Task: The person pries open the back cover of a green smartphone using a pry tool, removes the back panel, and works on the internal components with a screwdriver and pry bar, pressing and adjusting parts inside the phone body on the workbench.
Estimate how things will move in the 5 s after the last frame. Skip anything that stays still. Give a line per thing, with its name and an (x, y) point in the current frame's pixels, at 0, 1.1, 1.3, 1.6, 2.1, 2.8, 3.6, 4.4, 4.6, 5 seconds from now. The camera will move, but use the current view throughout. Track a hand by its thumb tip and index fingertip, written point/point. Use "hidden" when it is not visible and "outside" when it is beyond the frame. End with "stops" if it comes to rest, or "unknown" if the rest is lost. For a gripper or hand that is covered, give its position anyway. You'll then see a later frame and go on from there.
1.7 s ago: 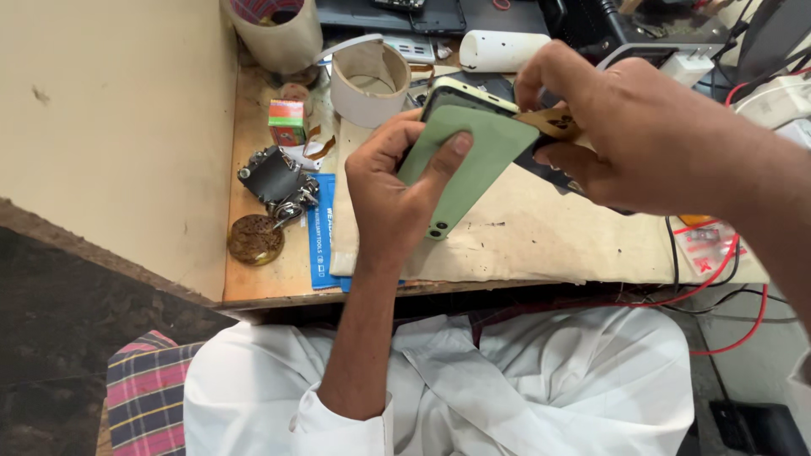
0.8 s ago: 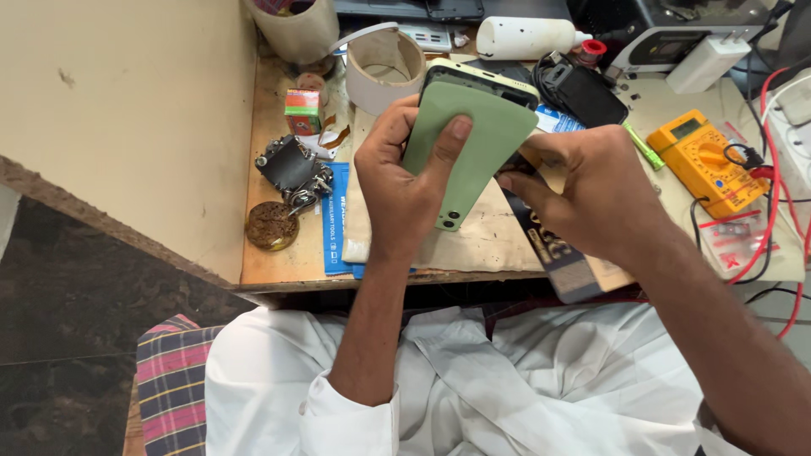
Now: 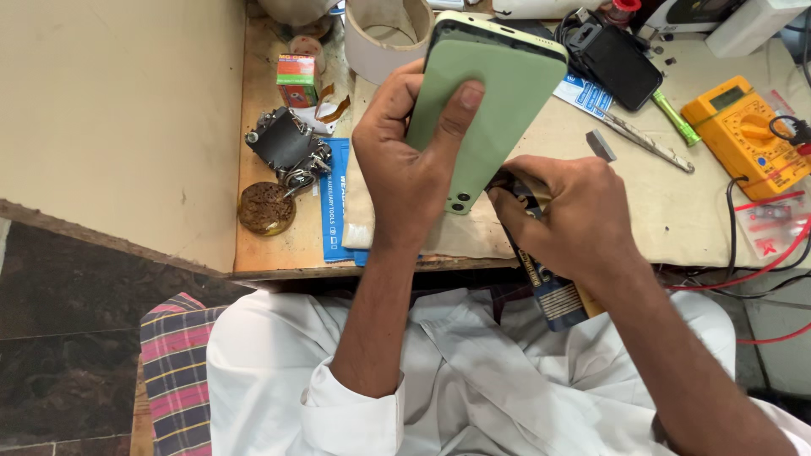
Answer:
green smartphone body: (479, 108) (430, 78) (463, 76) (468, 88) (440, 94) (485, 124) (459, 157) (455, 169) (457, 171) (461, 180)
green phone back cover with grey inside: (482, 120) (428, 89) (467, 84) (471, 87) (440, 94) (474, 140) (476, 180) (494, 183) (503, 184) (509, 191)
black and gold pry card: (547, 260) (493, 176) (499, 185) (507, 195) (504, 208) (664, 184) (637, 179) (658, 176) (670, 177) (665, 196)
left hand: (474, 92)/(469, 105) (499, 69)/(396, 76) (517, 73)/(418, 77) (526, 80)/(429, 81) (509, 69)/(407, 75) (477, 102)/(429, 101) (486, 180)/(468, 162) (511, 134)/(480, 165) (513, 150)/(483, 141) (520, 162)/(509, 162)
right hand: (494, 195)/(492, 171) (488, 170)/(496, 162) (492, 179)/(492, 157) (491, 195)/(486, 179) (489, 210)/(488, 202) (563, 184)/(582, 153) (543, 169)/(550, 149) (558, 163)/(552, 142) (561, 168)/(565, 152) (569, 176)/(569, 169)

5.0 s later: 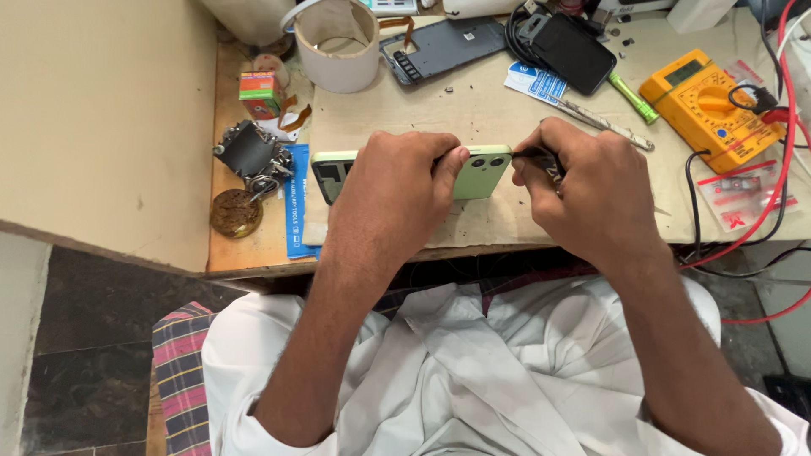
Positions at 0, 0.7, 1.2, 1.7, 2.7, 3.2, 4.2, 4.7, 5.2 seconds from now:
green smartphone body: (412, 174) (412, 164) (390, 159) (398, 168) (454, 163) (450, 160) (401, 179) (382, 152) (387, 145)
green phone back cover with grey inside: (459, 181) (464, 181) (452, 178) (446, 174) (456, 216) (475, 218) (575, 188) outside outside
black and gold pry card: (551, 168) (532, 185) (617, 216) (558, 140) stops
left hand: (463, 152)/(459, 153) (468, 152)/(461, 157) (458, 141)/(439, 132) (430, 176)/(437, 138) (444, 185)/(447, 175) (452, 186)/(448, 178) (423, 159)/(437, 161) (400, 174)/(420, 140) (405, 186)/(425, 146)
right hand: (523, 163)/(523, 157) (505, 194)/(515, 186) (501, 200)/(507, 184) (503, 84)/(536, 35) (487, 151)/(521, 103) (491, 158)/(500, 162) (579, 133)/(558, 120) outside outside

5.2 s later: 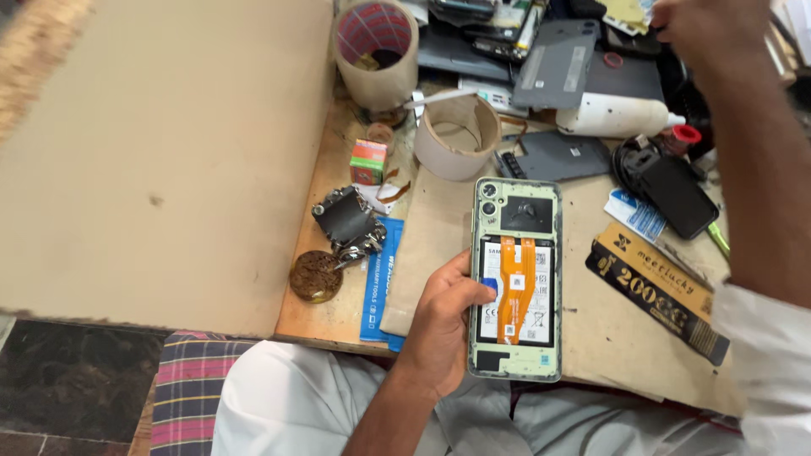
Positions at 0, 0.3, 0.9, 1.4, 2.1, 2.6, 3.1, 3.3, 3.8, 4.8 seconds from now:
green smartphone body: (514, 280) (524, 280) (518, 277) (516, 297) stops
green screwdriver: (718, 241) (718, 241) (718, 241) (700, 232) (743, 263) (661, 292) (656, 287) (659, 287) (640, 299) (650, 295)
left hand: (489, 293)/(515, 255) (501, 290)/(513, 256) (473, 322)/(465, 312) (519, 339)/(524, 241) (563, 335)/(558, 258) (561, 357)/(559, 261) (565, 357)/(561, 259) (566, 357)/(560, 259) (565, 358)/(560, 259) (566, 307)/(555, 241)
right hand: outside/(674, 27) (647, 200)/(647, 215) (569, 287)/(549, 257) (698, 252)/(708, 241) (732, 266)/(727, 249) (637, 295)/(650, 293) (637, 289)/(665, 290) (637, 289)/(666, 290) (641, 286)/(720, 337) (631, 312)/(636, 272)

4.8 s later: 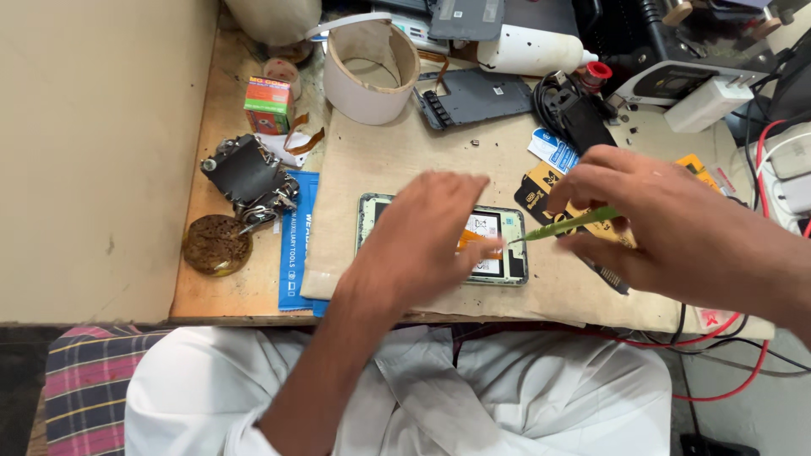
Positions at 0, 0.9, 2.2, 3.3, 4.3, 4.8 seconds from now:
green screwdriver: (568, 224) (623, 186) (528, 212) (541, 207) (574, 204) (553, 249)
left hand: (493, 248)/(480, 183) (499, 220)/(495, 220) (450, 233)/(445, 196) (452, 234)/(447, 198) (474, 237)/(477, 209) (432, 232)/(429, 213)
right hand: (551, 243)/(555, 205) (614, 184)/(615, 165) (521, 219)/(555, 224) (556, 212)/(547, 197) (568, 210)/(569, 191) (554, 259)/(556, 242)

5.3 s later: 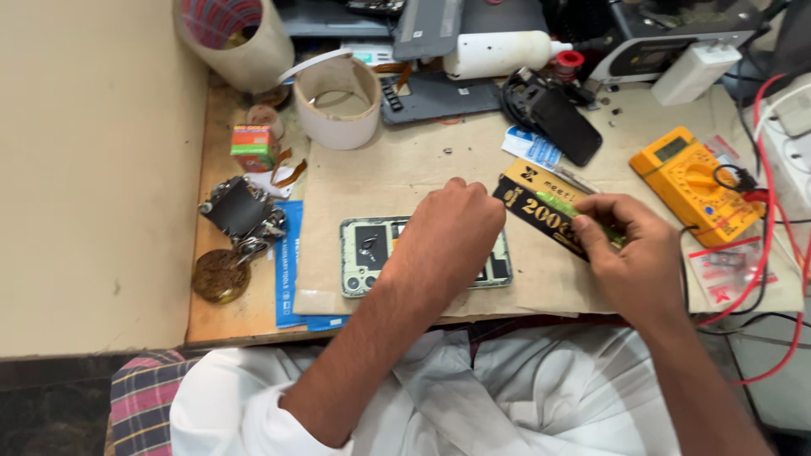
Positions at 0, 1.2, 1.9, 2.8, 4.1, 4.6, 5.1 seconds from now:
green screwdriver: (573, 214) hidden (621, 176) (621, 176) (551, 195) (544, 196) (519, 202)
metal tweezers: (577, 182) (600, 174) (507, 234) (484, 199) hidden hidden (574, 230)
left hand: (467, 233)/(471, 231) (426, 240)/(416, 233) (428, 251)/(422, 243) stops
right hand: (579, 219)/(581, 207) (575, 177)/(588, 164) (533, 248)/(527, 233) (503, 210)/(492, 191) (539, 209)/(549, 189) (535, 198)/(561, 194) (519, 202)/(560, 193)

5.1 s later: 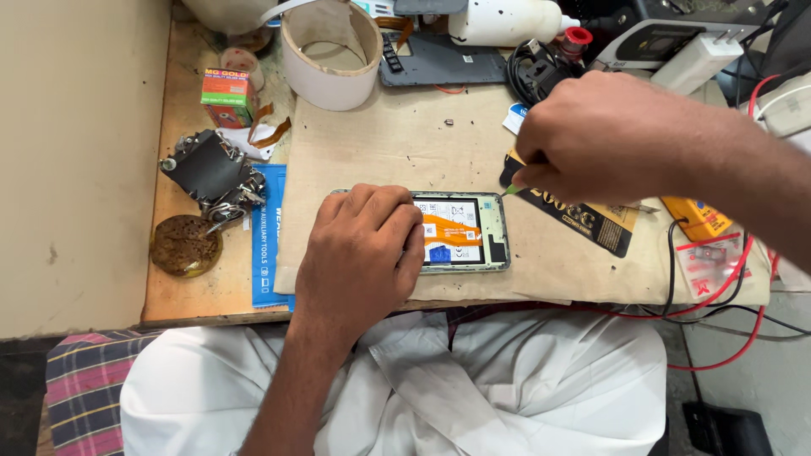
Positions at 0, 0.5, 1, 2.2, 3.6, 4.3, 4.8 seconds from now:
green screwdriver: (522, 184) (523, 173) (520, 179) (529, 170) (530, 253) stops
metal tweezers: (640, 206) (640, 206) (640, 206) (640, 206) (646, 208) (570, 229) (543, 190)
left hand: (418, 230)/(412, 218) (419, 230)/(413, 219) (420, 230)/(414, 218) (418, 228)/(412, 218) (461, 192)/(465, 197) (484, 270)/(475, 264) (486, 300)/(476, 287)
right hand: (519, 183)/(561, 177) (535, 180)/(538, 168) (511, 169)/(516, 134) (530, 153)/(528, 135) (587, 209)/(590, 193) (541, 228)/(540, 216) (525, 189)/(521, 172)

